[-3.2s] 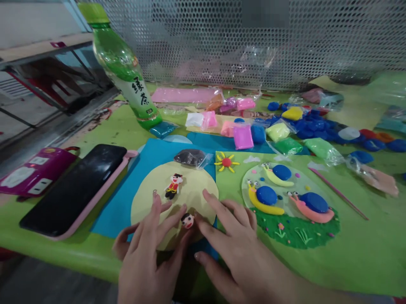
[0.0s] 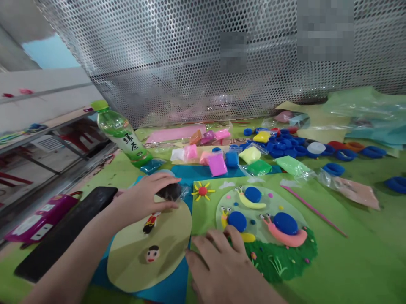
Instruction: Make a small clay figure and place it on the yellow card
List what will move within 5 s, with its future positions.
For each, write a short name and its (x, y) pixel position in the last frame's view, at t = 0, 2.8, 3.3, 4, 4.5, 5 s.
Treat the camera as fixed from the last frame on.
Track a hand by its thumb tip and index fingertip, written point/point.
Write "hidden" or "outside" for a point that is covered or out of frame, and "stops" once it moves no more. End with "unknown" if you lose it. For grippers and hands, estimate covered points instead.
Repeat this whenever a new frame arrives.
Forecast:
black clay in clear plastic bag: (171, 192) (207, 250) (206, 238) (197, 222) (191, 166) (191, 166)
tiny piece of black clay: hidden hidden hidden (224, 216) (208, 222) (184, 225)
left hand: (178, 203)/(180, 181) (199, 274)/(194, 237) (198, 265)/(190, 230) (186, 240)/(182, 214) (193, 228)/(192, 196) (176, 221)/(186, 223)
right hand: (194, 259)/(190, 257) (220, 242)/(205, 249) (217, 232)/(209, 230) (222, 206)/(217, 218) (207, 212)/(213, 220) (206, 221)/(195, 232)

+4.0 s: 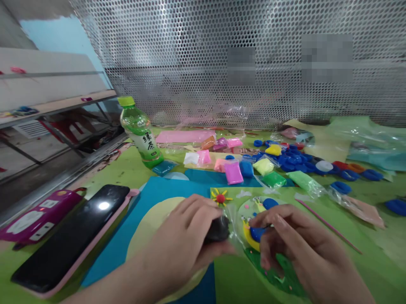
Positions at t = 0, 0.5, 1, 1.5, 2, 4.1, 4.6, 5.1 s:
black clay in clear plastic bag: (219, 229) (208, 171) stops
tiny piece of black clay: (268, 226) (250, 231) (238, 233) (246, 239) (237, 233) hidden (254, 229) (239, 254)
left hand: (234, 248)/(219, 221) (230, 236)/(230, 203) (228, 228)/(239, 231) (231, 237)/(243, 230) (221, 209)/(224, 202) unknown
right hand: (267, 215)/(257, 228) (252, 221)/(250, 229) (272, 231)/(243, 240) (250, 242)/(230, 249) (246, 232)/(242, 255) (244, 269)/(225, 238) (260, 240)/(254, 234) (245, 257)/(242, 259)

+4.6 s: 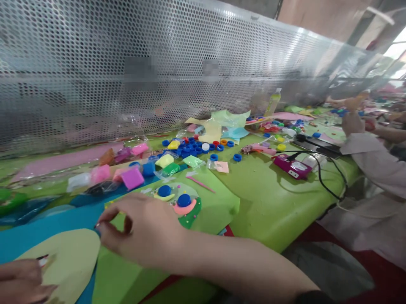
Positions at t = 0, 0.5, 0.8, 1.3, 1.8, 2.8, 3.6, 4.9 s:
tiny piece of black clay: (96, 228) (88, 258) (92, 273) (101, 265) (99, 259) outside (121, 241) (113, 246)
right hand: (100, 235)/(100, 233) (91, 257)/(91, 261) (90, 269)/(86, 285) (104, 261)/(100, 273) (110, 258)/(94, 266) outside (122, 244)/(127, 236) (102, 251)/(102, 242)

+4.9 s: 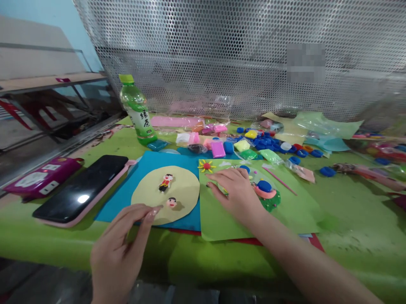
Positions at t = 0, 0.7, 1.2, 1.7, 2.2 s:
left hand: (155, 216)/(157, 216) (157, 210)/(153, 214) (150, 211)/(152, 210) (158, 209)/(163, 207) (157, 210)/(166, 204)
right hand: (208, 185)/(206, 180) (171, 215)/(176, 201) (172, 208)/(168, 200) (177, 208)/(172, 203) (175, 212)/(166, 209)

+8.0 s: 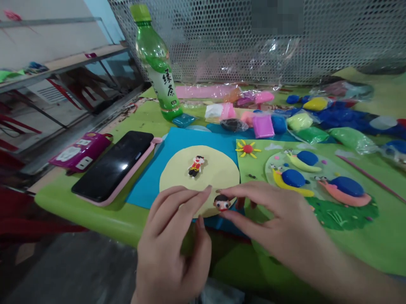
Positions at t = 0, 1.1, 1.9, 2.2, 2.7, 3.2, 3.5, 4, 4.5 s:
small clay head with black hair: (222, 203) (210, 196) (206, 205) (208, 208) (210, 211) (210, 213) (210, 213) (211, 210) (212, 209)
left hand: (195, 219)/(212, 197) (194, 210)/(200, 185) (202, 208)/(197, 180) (202, 212)/(199, 184) (203, 217)/(200, 190) (209, 218)/(203, 193) (207, 219)/(202, 192) (209, 216)/(203, 187) (211, 220)/(204, 185)
right hand: (227, 207)/(220, 195) (234, 191)/(226, 181) (219, 214)/(215, 204) (217, 211)/(214, 208) (218, 215)/(213, 211) (218, 215)/(215, 213) (216, 216)/(214, 212) (223, 211)/(218, 204) (259, 176)/(251, 170)

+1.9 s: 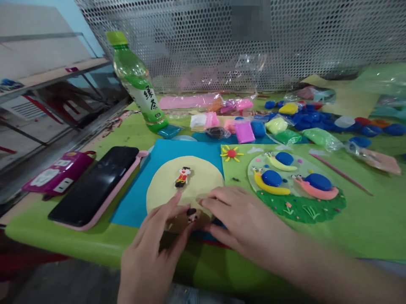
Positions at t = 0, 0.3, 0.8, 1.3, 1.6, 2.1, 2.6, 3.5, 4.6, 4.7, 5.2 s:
small clay head with black hair: (192, 216) (195, 219) (196, 223) (196, 224) (197, 225) (197, 221) stops
tiny piece of black clay: (236, 179) (236, 179) (236, 179) (236, 179) (236, 179) (236, 179) (236, 179) hidden (233, 160) stops
left hand: (187, 220)/(181, 193) (188, 224)/(183, 196) (190, 230)/(185, 203) (194, 230)/(188, 205) (193, 232)/(187, 204) (195, 228)/(188, 199) (198, 231)/(189, 197) (165, 178)/(167, 159) (228, 161)/(242, 120) (231, 163)/(248, 121) (228, 161)/(246, 136)
right hand: (206, 224)/(203, 214) (204, 221)/(202, 218) (204, 225)/(200, 222) (204, 225)/(203, 223) (203, 227)/(201, 222) (209, 221)/(205, 214) (243, 181)/(236, 176) (233, 186)/(232, 178) (239, 160)/(237, 161) (239, 162)/(236, 163) (237, 166)/(233, 168)

